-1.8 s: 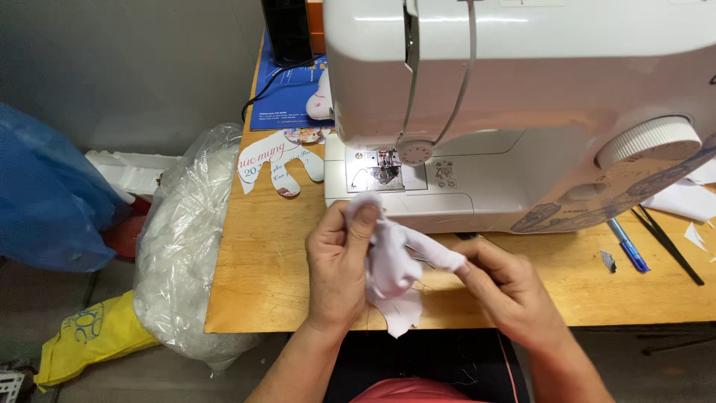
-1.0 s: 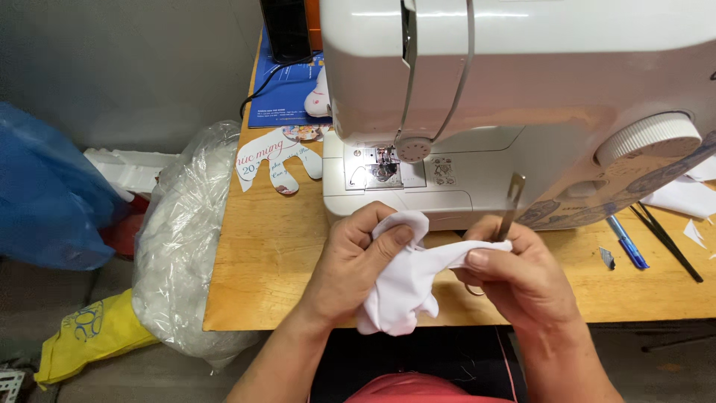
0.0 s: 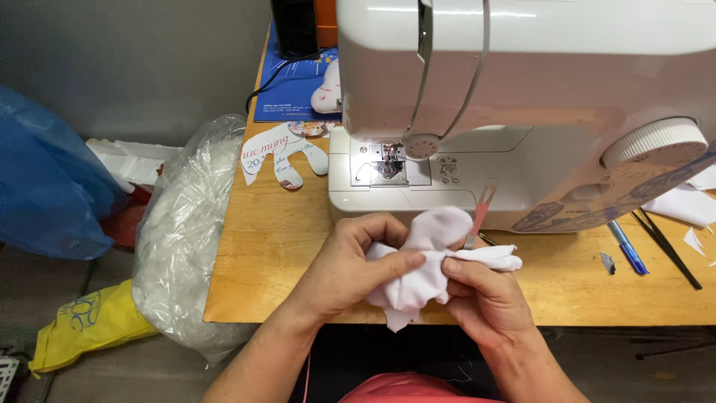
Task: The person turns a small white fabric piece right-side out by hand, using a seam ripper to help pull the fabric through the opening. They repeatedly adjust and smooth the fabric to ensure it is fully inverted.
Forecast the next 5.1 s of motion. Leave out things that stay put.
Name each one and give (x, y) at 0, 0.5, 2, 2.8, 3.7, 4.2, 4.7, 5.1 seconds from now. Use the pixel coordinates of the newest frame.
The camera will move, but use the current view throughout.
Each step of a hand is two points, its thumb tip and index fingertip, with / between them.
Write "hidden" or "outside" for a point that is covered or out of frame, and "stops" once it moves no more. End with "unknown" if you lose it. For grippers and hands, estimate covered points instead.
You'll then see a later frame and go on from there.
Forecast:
small white sewn fabric piece: (431, 260) (413, 267) (459, 238) (431, 250) (399, 244) (403, 237) (418, 243) (425, 265)
long thin metal tool (seam ripper): (478, 218) (475, 207) (515, 206) (461, 208) (497, 251) (502, 267) hidden hidden
left hand: (420, 258)/(409, 255) (420, 258)/(412, 235) (421, 260)/(410, 255) (408, 255)/(426, 247) (387, 235)/(385, 221) (382, 229)/(384, 220) (409, 243)/(412, 232) (406, 249)/(416, 243)
right hand: (445, 266)/(454, 251) (445, 247)/(445, 249) (471, 226)/(451, 212) (442, 227)/(418, 233) (529, 279)/(508, 263) (534, 280)/(519, 268) (512, 277)/(479, 236) (506, 274)/(494, 270)

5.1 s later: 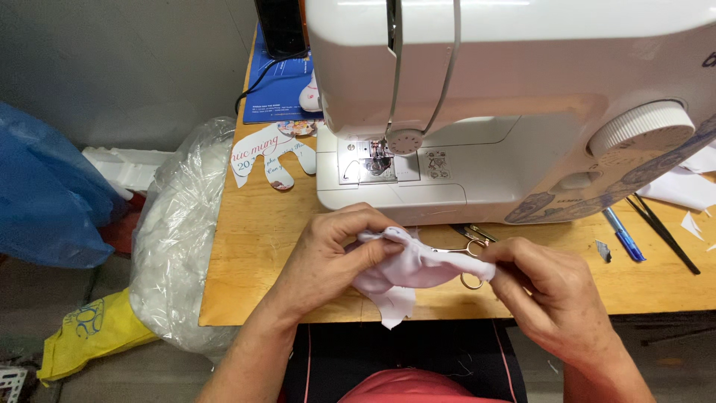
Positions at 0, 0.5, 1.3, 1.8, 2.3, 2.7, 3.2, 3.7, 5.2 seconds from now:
small white sewn fabric piece: (414, 262) (415, 259) (412, 258) (429, 266) (420, 256) (430, 263) (426, 255) (433, 265) (427, 258)
left hand: (394, 247)/(403, 240) (402, 233)/(407, 226) (414, 237)/(414, 232) (432, 244)/(418, 249) (426, 242)/(419, 229) (442, 251)/(419, 263) (434, 239)/(432, 226) (447, 245)/(428, 248) (407, 225)/(409, 235)
right hand: (496, 268)/(483, 265) (477, 258)/(474, 262) (467, 263)/(461, 266) (457, 267)/(458, 266) (453, 263)/(446, 262) (456, 266)/(449, 264) (458, 268)/(447, 268) (455, 274)/(447, 260) (450, 274)/(440, 258)

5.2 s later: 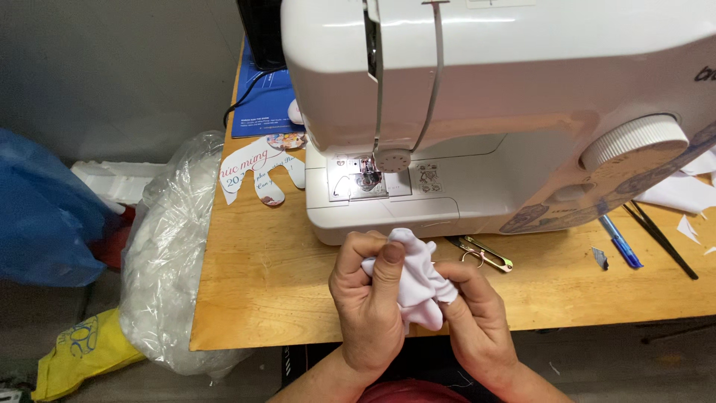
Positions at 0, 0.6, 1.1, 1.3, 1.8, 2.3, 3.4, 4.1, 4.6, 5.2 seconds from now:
small white sewn fabric piece: (417, 279) (432, 279) (425, 278) (432, 280) (434, 279) (428, 274) (407, 255) (430, 240) (431, 274) (432, 270)
long thin metal tool (seam ripper): hidden hidden hidden hidden hidden hidden hidden (476, 249) (489, 237) (588, 288)
left hand: (394, 248)/(397, 258) (426, 260)/(415, 272) (410, 250)/(408, 238) (414, 259)/(408, 248) (423, 256)/(416, 265) (426, 256)/(416, 254) (391, 250)/(386, 242) (442, 277)/(433, 266) (431, 267)/(426, 255) (427, 262)/(432, 249)
right hand: (442, 293)/(432, 275) (453, 295)/(445, 277) (456, 289)/(442, 265) (455, 297)/(442, 269) (454, 286)/(443, 265) (455, 277)/(437, 271) (480, 268)/(464, 262) (453, 262)/(452, 267) (460, 253)/(449, 254) (562, 290)/(565, 278)

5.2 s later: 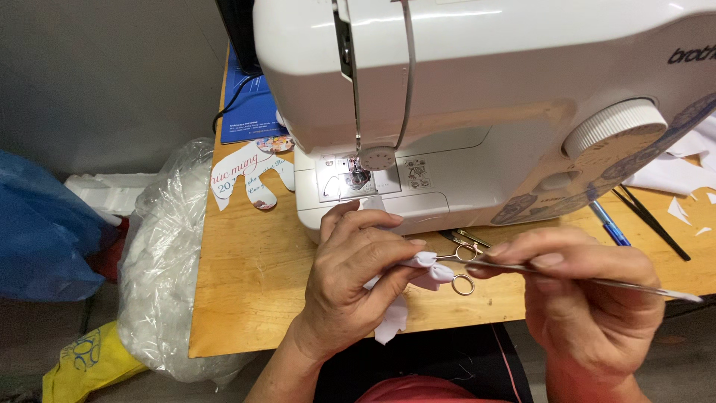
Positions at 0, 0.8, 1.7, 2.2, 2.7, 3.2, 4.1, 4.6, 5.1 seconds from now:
small white sewn fabric piece: (420, 268) (422, 295) (441, 298) (446, 305) (427, 282) (425, 281) (433, 291) (448, 289) (436, 281)
long thin metal tool (seam ripper): (571, 278) hidden (496, 311) (552, 219) (566, 227) (559, 245) (530, 328) (545, 319) (551, 266)
left hand: (415, 260)/(418, 247) (428, 275)/(419, 258) (439, 261)/(430, 257) (450, 286)/(424, 286) (436, 277)/(430, 271) (440, 280)/(432, 274) (433, 291)/(432, 257) (445, 309)/(448, 270) (441, 284)/(429, 295)
right hand: (546, 282)/(548, 269) (477, 291)/(492, 283) (468, 277)/(448, 231) (520, 209)/(554, 213) (524, 242)/(532, 232) (503, 263)/(518, 266) (476, 296)/(479, 286) (498, 273)/(510, 296) (489, 269)/(503, 265)

